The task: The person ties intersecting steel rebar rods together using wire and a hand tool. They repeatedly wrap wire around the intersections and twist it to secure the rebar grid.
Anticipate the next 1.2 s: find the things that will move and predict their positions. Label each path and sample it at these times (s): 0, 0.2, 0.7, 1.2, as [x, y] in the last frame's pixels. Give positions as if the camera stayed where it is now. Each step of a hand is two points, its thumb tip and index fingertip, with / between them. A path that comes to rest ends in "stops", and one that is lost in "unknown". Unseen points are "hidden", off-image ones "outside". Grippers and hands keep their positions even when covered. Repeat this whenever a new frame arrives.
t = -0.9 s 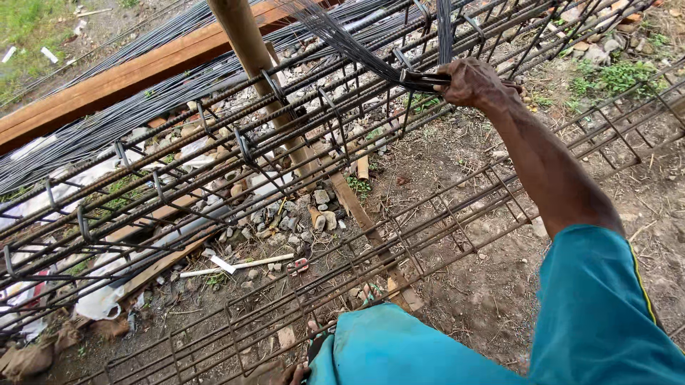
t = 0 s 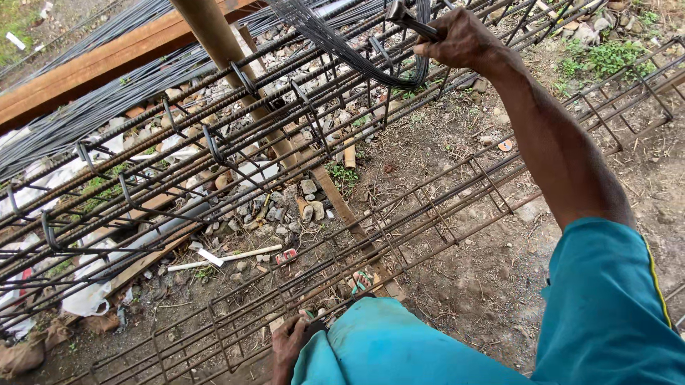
metal tying pliers: [413, 22] [412, 41] [415, 58] [397, 107]
bent bundle of tie wire: [381, 76] [381, 76] [384, 75] [368, 90]
left hand: [302, 321]/[309, 320] [331, 268]/[335, 271] [398, 80]/[396, 79] [371, 79]/[379, 90]
right hand: [417, 50]/[419, 49] [427, 51]/[425, 45] [437, 59]/[432, 70] [422, 112]/[411, 103]

